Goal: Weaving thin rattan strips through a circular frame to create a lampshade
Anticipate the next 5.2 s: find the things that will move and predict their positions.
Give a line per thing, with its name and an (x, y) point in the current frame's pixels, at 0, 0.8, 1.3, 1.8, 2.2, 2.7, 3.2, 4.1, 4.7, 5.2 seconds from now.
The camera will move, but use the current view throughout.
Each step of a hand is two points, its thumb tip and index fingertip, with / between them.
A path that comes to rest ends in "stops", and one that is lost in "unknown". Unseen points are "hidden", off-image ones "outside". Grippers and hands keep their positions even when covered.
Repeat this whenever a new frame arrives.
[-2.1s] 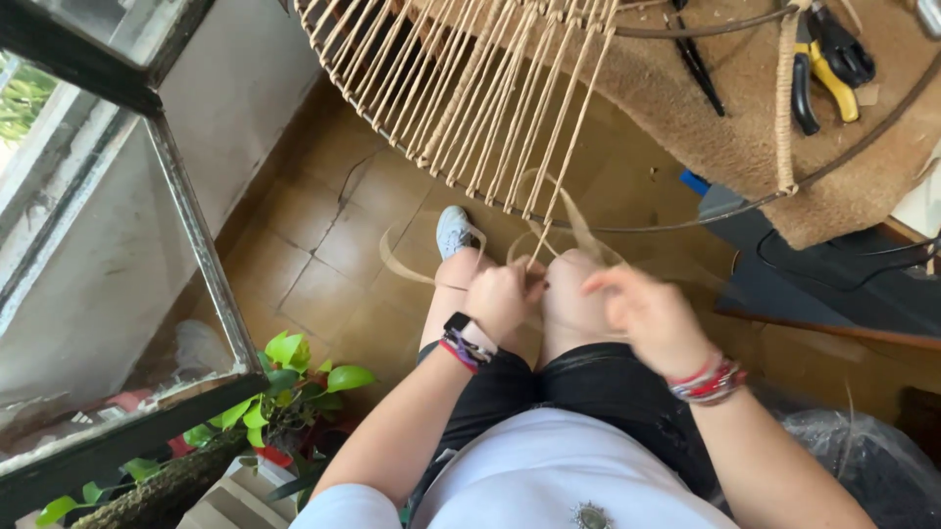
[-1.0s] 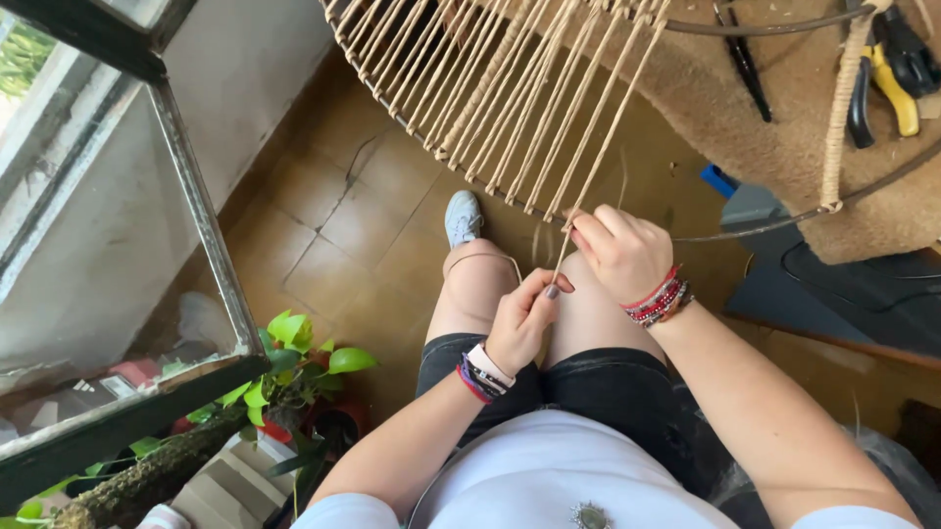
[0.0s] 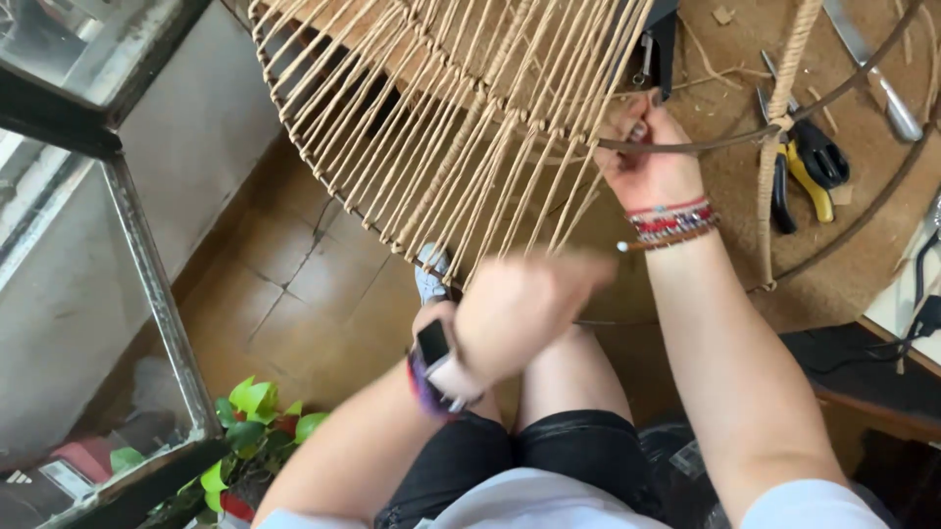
thin rattan weaving strip: (595, 184) (672, 209) (549, 331) (607, 308) (676, 263) (586, 303) (602, 343) (543, 303) (553, 295) (604, 374)
left hand: (579, 281)/(599, 276) (635, 252)/(609, 251) (549, 365)/(543, 374) (572, 361)/(557, 346) (569, 369)/(553, 348) (570, 366)/(573, 352) (551, 347)/(540, 326) (535, 314)/(548, 313) (535, 232)/(538, 212) (536, 354)/(558, 367)
right hand: (648, 90)/(640, 107) (687, 123)/(657, 169) (626, 305)/(618, 316) (624, 351)/(596, 333) (643, 369)/(612, 331) (624, 397)/(599, 373) (596, 420)/(584, 421) (572, 307)/(562, 295) (568, 288)/(555, 284) (625, 464)/(595, 456)

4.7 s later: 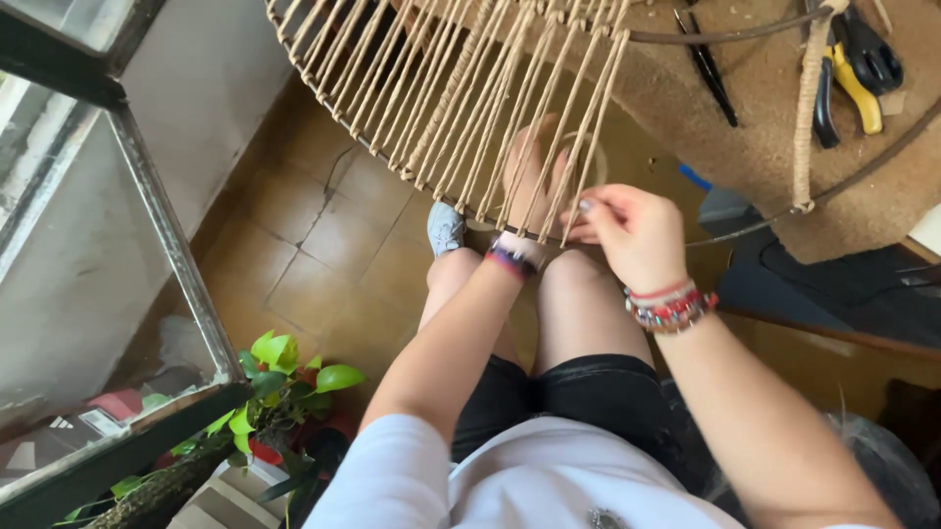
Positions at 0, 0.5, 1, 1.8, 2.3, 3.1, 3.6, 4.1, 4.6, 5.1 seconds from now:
thin rattan weaving strip: (570, 220) (626, 297) (557, 261) (617, 249) (568, 389) (585, 153) outside (722, 164) (609, 161) (747, 88)
left hand: (550, 156)/(553, 135) (553, 283)/(575, 296) (570, 302)/(550, 302) (564, 304)/(540, 303) (544, 282)/(565, 284) (569, 238)/(582, 229) outside (664, 149)/(642, 175) (592, 196)/(603, 209) (604, 217)/(582, 206)
right hand: (588, 207)/(573, 205) (649, 383)/(616, 377) (630, 337)/(606, 326) (653, 331)/(623, 285) (622, 321)/(605, 330) (610, 73)/(605, 75) outside (727, 9)/(684, 57) (622, 341)/(613, 333) (685, 215)/(644, 205)

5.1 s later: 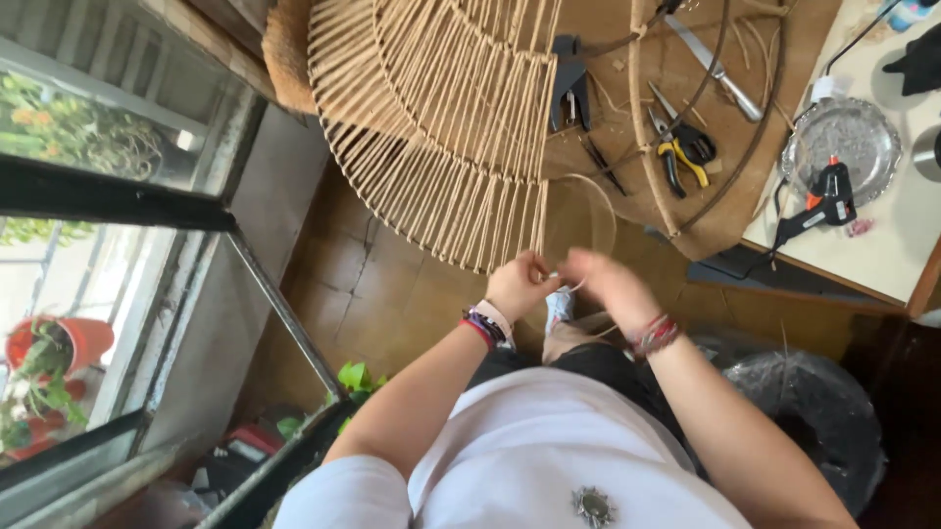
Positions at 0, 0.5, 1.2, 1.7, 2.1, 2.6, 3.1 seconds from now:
thin rattan weaving strip: (606, 213) (589, 248) (559, 184) (569, 29) (587, 15) (588, 153) (601, 225)
left hand: (554, 280)/(543, 274) (560, 284)/(535, 248) (587, 200)/(576, 199) (554, 58)/(554, 40) (559, 34)/(560, 36) (556, 195)/(561, 218) (568, 217)/(546, 207)
right hand: (586, 278)/(571, 272) (597, 203)/(572, 198) (540, 177)/(546, 186) (573, 11)/(563, 27) (592, 46)/(575, 44) (616, 62)/(587, 78) (619, 200)/(589, 175)

